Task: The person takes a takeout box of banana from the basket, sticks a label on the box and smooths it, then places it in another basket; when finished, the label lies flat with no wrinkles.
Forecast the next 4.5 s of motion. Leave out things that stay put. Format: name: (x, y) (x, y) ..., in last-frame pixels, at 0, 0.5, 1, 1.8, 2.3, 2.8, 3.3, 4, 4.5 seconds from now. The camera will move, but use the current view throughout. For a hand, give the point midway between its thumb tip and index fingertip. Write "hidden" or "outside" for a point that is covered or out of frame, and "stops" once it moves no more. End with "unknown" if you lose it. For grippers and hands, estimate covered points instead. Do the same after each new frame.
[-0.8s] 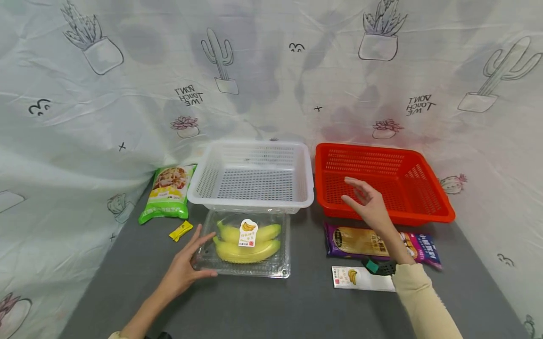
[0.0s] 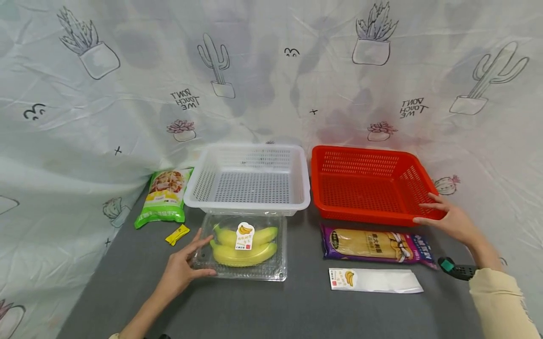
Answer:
clear plastic takeout box of bananas: (242, 246) (242, 246) (242, 247) (256, 249) (261, 228) (274, 200) (296, 182) (327, 167) (346, 171)
left hand: (210, 257) (209, 257) (208, 256) (219, 255) (222, 235) (236, 206) (261, 184) (295, 166) (314, 169)
right hand: (418, 214) (431, 219) stops

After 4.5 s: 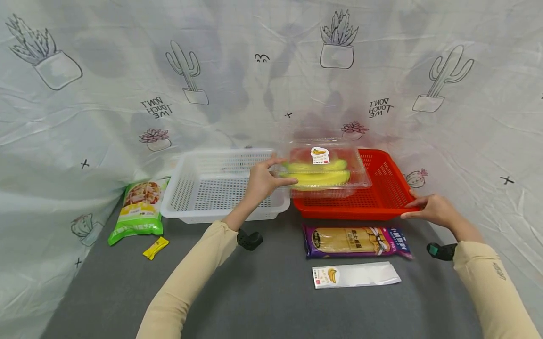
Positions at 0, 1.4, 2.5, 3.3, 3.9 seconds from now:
clear plastic takeout box of bananas: (322, 170) (343, 184) (347, 188) (348, 184) (346, 182)
left hand: (290, 170) (323, 181) (325, 194) (324, 190) (323, 186)

